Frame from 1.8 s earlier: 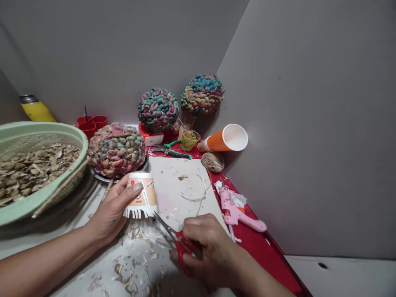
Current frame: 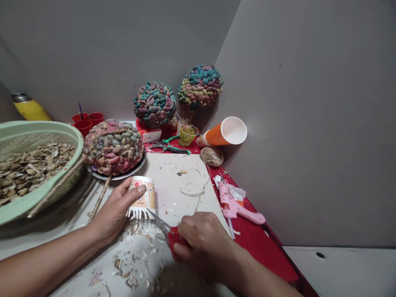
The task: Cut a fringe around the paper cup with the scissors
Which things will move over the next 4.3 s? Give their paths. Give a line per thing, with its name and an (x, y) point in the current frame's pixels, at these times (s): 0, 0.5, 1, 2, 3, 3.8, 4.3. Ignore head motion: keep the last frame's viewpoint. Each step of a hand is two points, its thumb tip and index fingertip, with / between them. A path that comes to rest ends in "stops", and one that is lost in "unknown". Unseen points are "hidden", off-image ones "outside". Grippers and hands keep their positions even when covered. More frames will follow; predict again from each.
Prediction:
orange and white paper cup with fringed rim: (142, 197) (139, 190) (139, 189) (144, 191) (144, 192) (146, 195) (148, 198)
red-handled scissors: (172, 232) (184, 240) (183, 234) (185, 231) (185, 232) stops
left hand: (149, 185)/(151, 179) (137, 179)/(137, 174) (133, 179)/(133, 173) (137, 185)/(139, 173) (138, 184)/(141, 176) (141, 188)/(145, 178) (143, 189)/(145, 173)
right hand: (179, 235)/(185, 245) (180, 267)/(210, 256) (180, 268)/(206, 254) (185, 259)/(209, 252) (183, 256)/(208, 254) (180, 262)/(208, 255) (183, 261)/(208, 254)

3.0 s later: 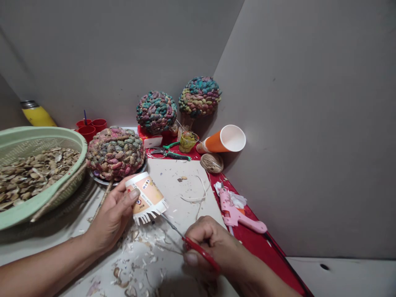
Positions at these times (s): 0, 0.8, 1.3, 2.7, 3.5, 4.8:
left hand: (140, 189)/(143, 181) (143, 193)/(147, 183) (145, 194)/(147, 178) (139, 191)/(141, 177) (140, 191)/(142, 177) (151, 212)/(128, 164)
right hand: (184, 263)/(209, 263) (181, 269)/(210, 264) (184, 269)/(209, 263) (179, 269)/(201, 261) (178, 269)/(206, 259) (177, 274)/(203, 265)

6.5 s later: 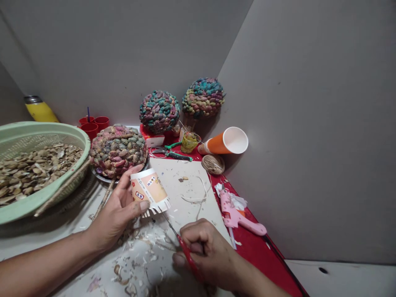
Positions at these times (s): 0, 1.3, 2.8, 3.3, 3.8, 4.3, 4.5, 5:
orange and white paper cup with fringed rim: (149, 193) (151, 193) (149, 198) (149, 198) (146, 198) (141, 200) (140, 202) (142, 207)
red-handled scissors: (179, 238) (182, 239) (183, 243) (183, 243) (180, 247) (190, 251) (187, 252) (184, 257)
left hand: (149, 198)/(143, 169) (150, 197)/(147, 172) (146, 193)/(150, 178) (146, 194)/(149, 179) (146, 196)/(145, 176) (145, 197)/(141, 169) stops
right hand: (172, 262)/(203, 255) (170, 271)/(203, 264) (173, 286)/(207, 264) (174, 279)/(207, 266) (174, 294)/(207, 269) (194, 278)/(205, 280) (188, 278)/(200, 281) (179, 284)/(194, 284)

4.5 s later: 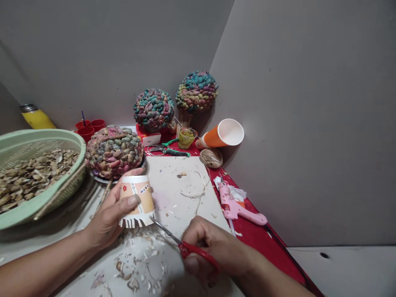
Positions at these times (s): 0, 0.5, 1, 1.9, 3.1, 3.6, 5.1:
orange and white paper cup with fringed rim: (136, 200) (137, 205) (139, 203) (141, 202) (146, 214) (144, 214) (151, 236)
red-handled scissors: (183, 245) (181, 250) (183, 251) (172, 237) (170, 249) (175, 229) (186, 242)
left hand: (139, 197)/(136, 168) (141, 202)/(137, 167) (139, 191)/(148, 180) (146, 190)/(151, 186) (149, 197)/(164, 195) (139, 199)/(143, 181) (147, 215)/(154, 216)
right hand: (182, 269)/(198, 273) (174, 276)/(192, 276) (179, 282)/(206, 273) (174, 243)/(185, 247) (177, 254)/(186, 258) (184, 245)/(196, 251) (181, 276)/(211, 268)

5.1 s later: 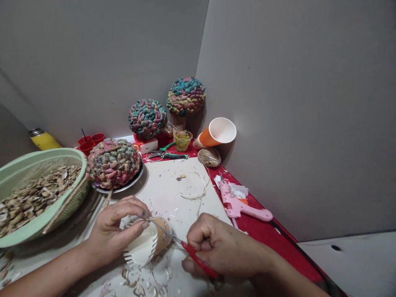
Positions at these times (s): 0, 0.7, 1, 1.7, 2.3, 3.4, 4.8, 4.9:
orange and white paper cup with fringed rim: (147, 240) (153, 232) (154, 232) (155, 229) (157, 228) (150, 231) (166, 240) (167, 245)
red-handled scissors: (184, 245) (186, 244) (181, 244) (181, 242) (181, 239) (177, 200) (187, 215) (184, 222)
left hand: (144, 221)/(148, 221) (140, 224)/(150, 231) (142, 228)/(151, 232) (143, 228)/(150, 231) (146, 225)/(152, 228) (139, 217)/(146, 218) (157, 215)/(170, 211) (161, 225)/(171, 211)
right hand: (180, 279)/(210, 269) (183, 274)/(213, 267) (192, 271)/(208, 267) (193, 264)/(210, 261) (195, 257)/(211, 258) (175, 201)/(173, 213) (178, 239)/(167, 211) (174, 248)/(164, 217)

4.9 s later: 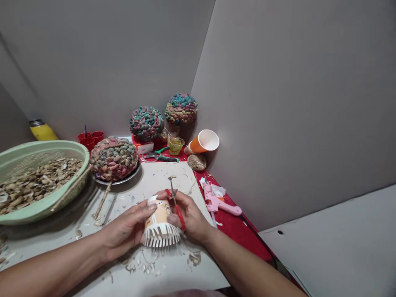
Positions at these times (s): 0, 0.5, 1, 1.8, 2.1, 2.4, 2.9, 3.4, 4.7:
orange and white paper cup with fringed rim: (161, 222) (139, 198) (133, 189) (136, 192) (136, 192) (135, 192) (136, 193) (137, 194) (132, 191)
red-handled scissors: (176, 204) (198, 201) (162, 241) (162, 231) (164, 231) (165, 229) (164, 230) (164, 229) (188, 216)
left hand: (157, 207)/(165, 200) (140, 187)/(145, 176) (132, 181)/(136, 171) (136, 185)/(136, 177) (137, 185)/(136, 177) (136, 184)/(137, 178) (138, 184)/(137, 177) (139, 187)/(138, 179) (129, 178)/(137, 177)
right hand: (168, 220)/(160, 202) (191, 214)/(177, 206) (158, 269)/(167, 263) (157, 253)/(173, 252) (157, 250)/(175, 249) (157, 250)/(179, 246) (159, 252)/(174, 251) (157, 252)/(178, 247) (192, 243)/(187, 242)

